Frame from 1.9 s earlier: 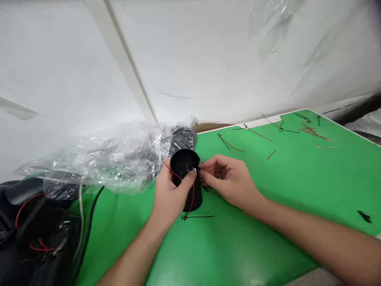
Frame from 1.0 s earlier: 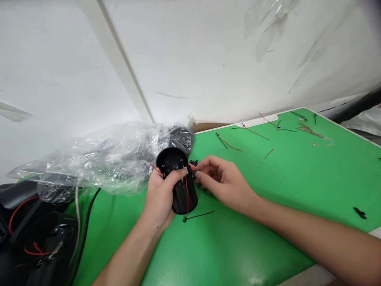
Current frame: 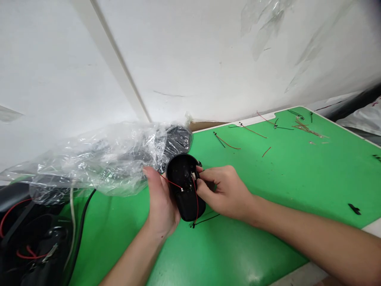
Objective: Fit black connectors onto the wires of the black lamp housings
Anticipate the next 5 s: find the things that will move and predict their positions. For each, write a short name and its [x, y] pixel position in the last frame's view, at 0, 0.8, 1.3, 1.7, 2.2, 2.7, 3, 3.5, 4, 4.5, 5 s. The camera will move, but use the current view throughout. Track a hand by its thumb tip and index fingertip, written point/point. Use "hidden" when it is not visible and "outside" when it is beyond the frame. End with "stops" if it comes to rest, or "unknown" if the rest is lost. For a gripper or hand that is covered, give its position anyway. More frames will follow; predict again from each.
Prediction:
black lamp housing with wires: [186, 187] [187, 192] [189, 195] [186, 193] [183, 189] [177, 185] [173, 186] [173, 187] [175, 189] [179, 189] [181, 191]
left hand: [145, 165]/[196, 166] [169, 155]/[196, 168] [173, 158]/[199, 171] [167, 156]/[195, 169] [162, 158]/[172, 156] [188, 169]/[165, 154] [185, 168]/[164, 154] [188, 172]/[164, 154] [188, 173]/[163, 158] [152, 153]/[170, 157] [153, 159]/[172, 160]
right hand: [199, 184]/[212, 196] [200, 189]/[216, 200] [201, 193]/[216, 203] [200, 191]/[215, 202] [191, 181]/[198, 198] [184, 187]/[186, 192] [182, 199]/[179, 188] [183, 218]/[184, 210] [183, 216]/[189, 213] [182, 208]/[183, 201] [195, 182]/[174, 217]

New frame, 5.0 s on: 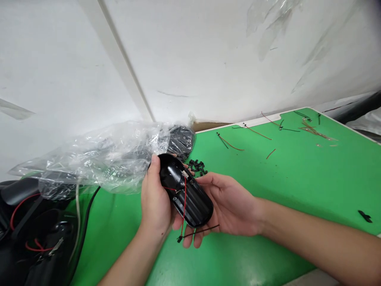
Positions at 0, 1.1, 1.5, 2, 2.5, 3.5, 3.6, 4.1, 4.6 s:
black lamp housing with wires: [183, 191] [183, 195] [184, 195] [185, 196] [187, 199] [192, 207] [192, 208] [193, 206] [186, 193]
left hand: [156, 158]/[175, 160] [156, 157]/[174, 161] [155, 158]/[174, 162] [155, 159]/[173, 161] [158, 157]/[176, 162] [167, 160]/[185, 167] [166, 161]/[185, 167] [167, 161]/[186, 167] [149, 165]/[173, 162]
right hand: [197, 182]/[175, 216] [194, 185]/[174, 220] [195, 184]/[176, 220] [195, 186]/[181, 225] [196, 187]/[186, 230] [198, 183]/[177, 212] [199, 184]/[178, 212] [199, 185]/[180, 212] [197, 179]/[178, 203]

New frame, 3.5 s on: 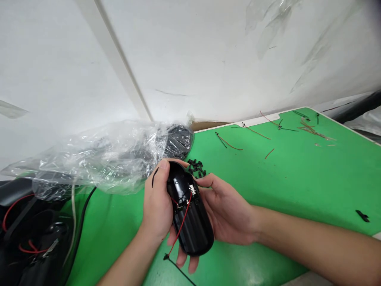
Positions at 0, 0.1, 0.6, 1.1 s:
black lamp housing with wires: [189, 208] [190, 209] [190, 207] [183, 194]
left hand: [164, 160]/[182, 167] [164, 161]/[183, 167] [164, 161]/[183, 167] [146, 166]/[170, 162]
right hand: [196, 184]/[174, 213] [197, 184]/[175, 212] [197, 186]/[177, 213] [195, 179]/[176, 204]

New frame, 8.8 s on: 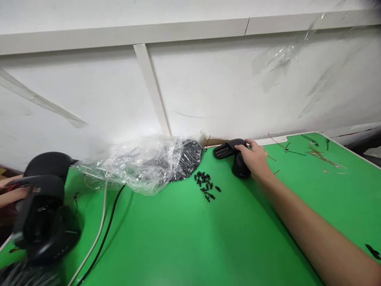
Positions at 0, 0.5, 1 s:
right hand: [237, 146]/[245, 140] [240, 144]/[251, 129] [218, 157]/[209, 148]

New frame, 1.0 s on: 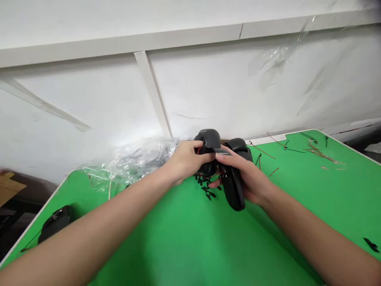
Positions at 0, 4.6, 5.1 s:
black lamp housing with wires: hidden [206, 176] [193, 170]
left hand: [216, 156]/[216, 155] [152, 179]/[144, 166] [205, 185]/[185, 160]
right hand: [216, 156]/[208, 147] [211, 165]/[207, 151] [207, 173]/[207, 155]

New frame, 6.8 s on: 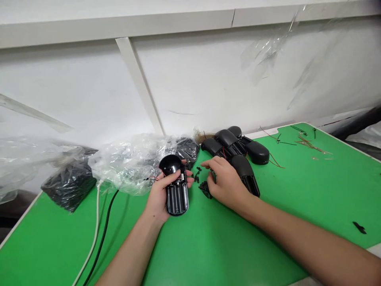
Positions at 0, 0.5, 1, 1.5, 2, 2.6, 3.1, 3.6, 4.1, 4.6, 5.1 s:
black lamp housing with wires: [175, 185] [174, 184] [174, 184] [176, 185] [182, 184] [184, 187] stops
left hand: [182, 171]/[183, 163] [180, 171]/[181, 163] [179, 170]/[181, 163] [183, 175]/[183, 168] [189, 173]/[183, 170] [193, 177]/[188, 172] [193, 177]/[188, 173] [193, 176]/[186, 173] [194, 178]/[187, 174] [193, 175]/[191, 171] [192, 177]/[192, 172]
right hand: [213, 175]/[202, 167] [214, 176]/[198, 168] [201, 178]/[197, 176] [203, 175]/[196, 173] [202, 177]/[195, 178] [199, 178]/[194, 170] [197, 177]/[194, 172] [198, 179]/[192, 175] [198, 180]/[194, 176] [198, 182]/[195, 172] [197, 180]/[198, 174]

